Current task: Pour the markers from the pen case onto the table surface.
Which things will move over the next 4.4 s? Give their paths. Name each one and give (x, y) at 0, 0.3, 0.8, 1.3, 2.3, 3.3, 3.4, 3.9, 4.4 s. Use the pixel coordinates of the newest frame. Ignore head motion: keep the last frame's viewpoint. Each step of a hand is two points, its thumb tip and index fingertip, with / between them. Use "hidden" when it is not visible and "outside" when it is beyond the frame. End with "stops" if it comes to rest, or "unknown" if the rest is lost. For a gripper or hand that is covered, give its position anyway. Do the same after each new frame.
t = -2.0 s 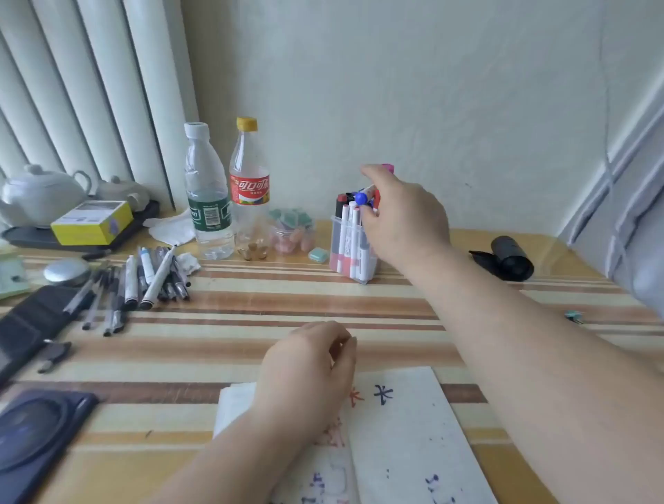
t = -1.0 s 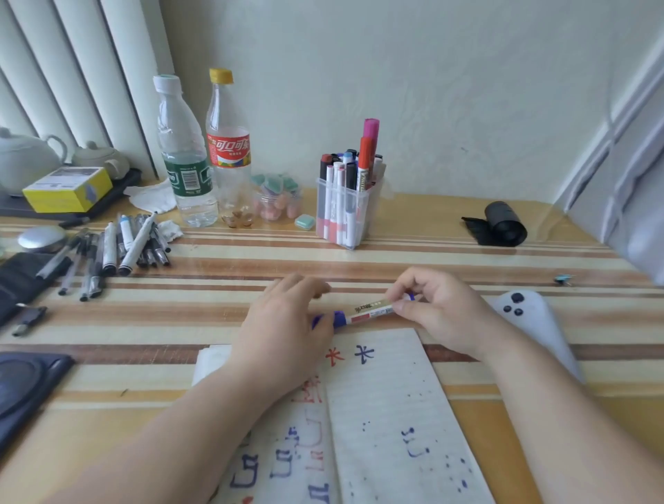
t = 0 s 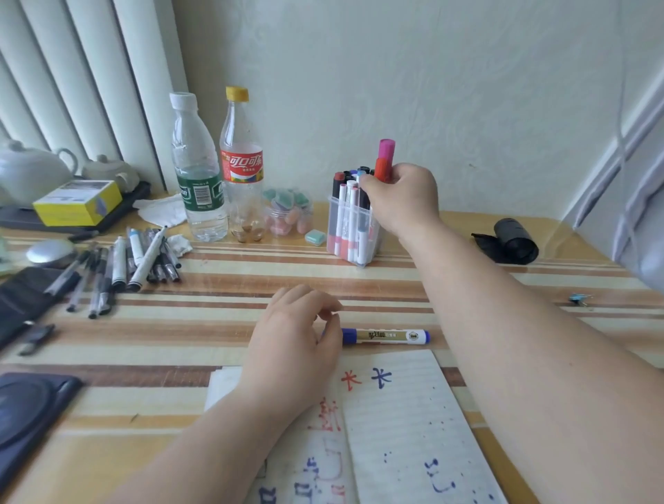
clear plastic pen case: (355, 231) (359, 256) (322, 282) (311, 281) (307, 278) (297, 275) (300, 276) (316, 282) (314, 282)
white marker with red cap: (382, 174) (416, 202) (429, 260) (421, 260) (453, 249) (371, 329) stops
pink marker: (385, 154) (418, 180) (415, 240) (401, 235) (372, 219) (368, 226) (382, 232) (414, 250) (422, 248)
bunch of assorted markers: (353, 215) (361, 235) (339, 256) (325, 256) (315, 250) (312, 250) (317, 254) (337, 263) (336, 260)
left hand: (328, 317)/(340, 310) (346, 311)/(312, 267) (366, 323)/(298, 245) (354, 318)/(284, 248) (346, 313)/(282, 251) (333, 307)/(266, 244) (336, 311)/(272, 243) (340, 320)/(290, 247) (341, 318)/(288, 244)
right hand: (367, 175)/(373, 191) (400, 198)/(408, 217) (401, 242)/(392, 273) (396, 246)/(399, 284) (470, 219)/(455, 255) (383, 294)/(370, 269) (387, 269)/(391, 245) (401, 244)/(395, 256) (400, 246)/(397, 261)

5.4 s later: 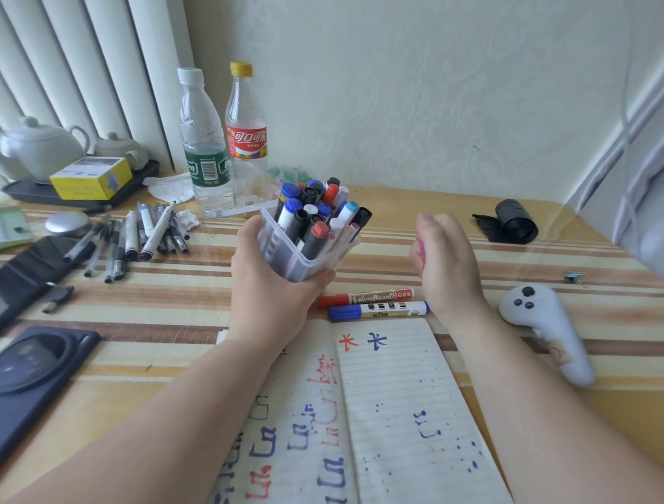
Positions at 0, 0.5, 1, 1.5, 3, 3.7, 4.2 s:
clear plastic pen case: (301, 245) (304, 246) (341, 254) (341, 239) (352, 242) (360, 245) (348, 225)
pink marker: (421, 249) (372, 289) (322, 295) stops
bunch of assorted markers: (314, 220) (324, 223) (358, 250) (356, 242) (363, 244) (381, 253) (395, 250)
left hand: (333, 274)/(271, 212) (331, 273)/(275, 216) (332, 286)/(320, 208) (339, 274)/(332, 194) (348, 258)/(329, 205) (365, 238)/(332, 194) (345, 218)/(316, 178)
right hand: (423, 215)/(424, 246) (386, 272)/(371, 270) (438, 202)/(402, 206) (428, 207)/(396, 239) (409, 218)/(397, 222) (412, 210)/(397, 214) (416, 222)/(409, 218)

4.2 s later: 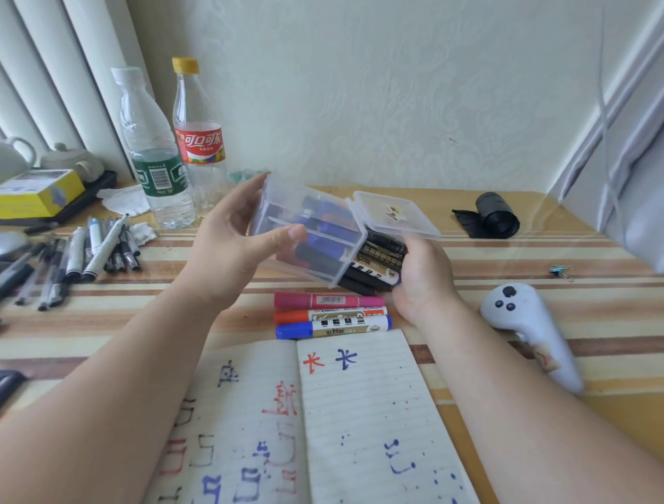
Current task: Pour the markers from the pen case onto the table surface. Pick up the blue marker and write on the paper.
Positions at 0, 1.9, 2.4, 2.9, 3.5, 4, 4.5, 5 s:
clear plastic pen case: (308, 231) hidden (215, 170) (227, 157) (270, 181) (338, 189) (359, 207) (351, 205)
bunch of assorted markers: (363, 255) (318, 275) (327, 279) stops
right hand: (386, 223)/(379, 218) (360, 241)/(358, 246) stops

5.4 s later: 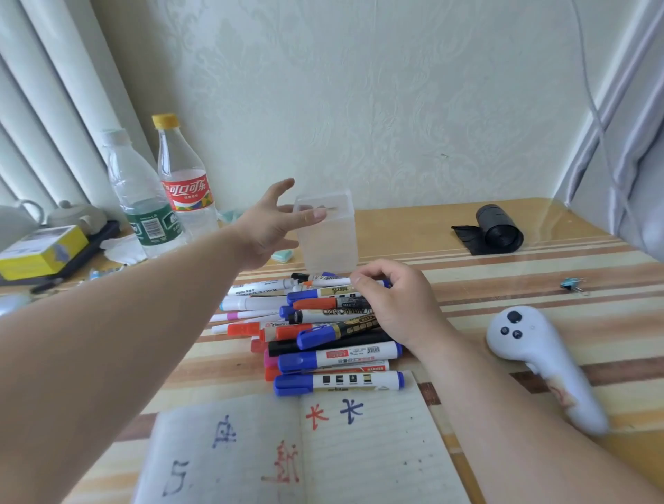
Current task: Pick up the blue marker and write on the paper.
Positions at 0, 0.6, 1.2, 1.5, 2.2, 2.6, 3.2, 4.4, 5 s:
white and gold blue marker: (339, 382) (339, 382) (339, 382) (339, 382) (339, 382) (356, 391) (375, 398) (368, 356) (441, 345)
white marker with black end: hidden hidden (225, 267) (250, 268) (251, 293) (245, 307) stops
blue marker cap: (294, 385) (294, 385) (294, 385) (294, 385) (294, 385) (309, 394) (319, 401) hidden hidden
left hand: (333, 216)/(299, 181) (272, 283)/(278, 273) (232, 270)/(237, 268) (267, 270)/(273, 269) (222, 309)/(250, 272) (222, 292)/(238, 272) (317, 433)/(284, 431) (352, 394)/(340, 407) (315, 390)/(339, 389)
right hand: (355, 272)/(350, 278) (357, 277)/(350, 285) (371, 256)/(355, 265) (371, 246)/(348, 256) (323, 369)/(366, 340) (377, 396)/(381, 399) (377, 411)/(391, 400) (345, 363)/(346, 383) (411, 309)/(441, 353)

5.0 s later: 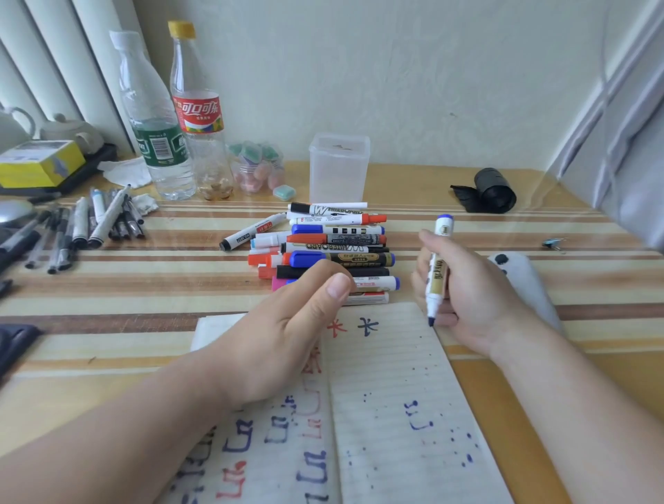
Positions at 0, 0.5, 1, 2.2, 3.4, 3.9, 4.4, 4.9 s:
white and gold blue marker: (438, 270) (429, 270) (433, 268) (423, 278) stops
left hand: (339, 273)/(347, 295) (353, 291)/(356, 319) (333, 283)/(336, 296) (338, 305)/(364, 260) (343, 318)/(362, 298) (352, 299)/(363, 292) stops
right hand: (415, 238)/(437, 276) (421, 226)/(421, 272) (395, 284)/(395, 281) (391, 294)/(400, 302) (385, 300)/(399, 303) stops

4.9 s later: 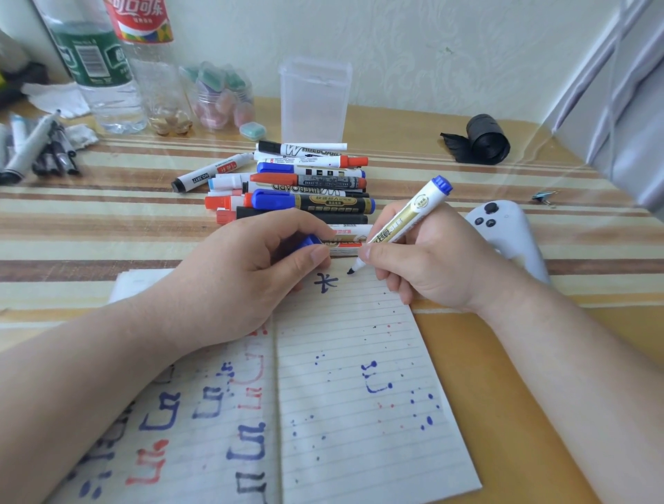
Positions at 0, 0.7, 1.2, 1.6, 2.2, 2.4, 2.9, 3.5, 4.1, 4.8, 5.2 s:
white and gold blue marker: (402, 223) (406, 219) (404, 223) (401, 225) (406, 222) (405, 228) (403, 229) (403, 230) (409, 225) (420, 215) (420, 215)
left hand: (324, 244)/(335, 239) (323, 243)/(333, 237) (323, 241)/(332, 236) (323, 246)/(332, 237) (323, 245)/(332, 236) (324, 242)/(330, 234) (325, 249)/(334, 235) (323, 241)/(331, 234) (322, 248)/(330, 234) (328, 248)/(331, 231) (342, 275)/(321, 235)
right hand: (363, 249)/(377, 256) (369, 244)/(385, 253) (358, 252)/(375, 256) (361, 251)/(372, 258) (364, 251)/(382, 256) (358, 257)/(374, 257) (358, 257)/(371, 259) (364, 258)/(376, 263) (374, 255)/(383, 260) (378, 243)/(386, 246) (376, 241)/(383, 243)

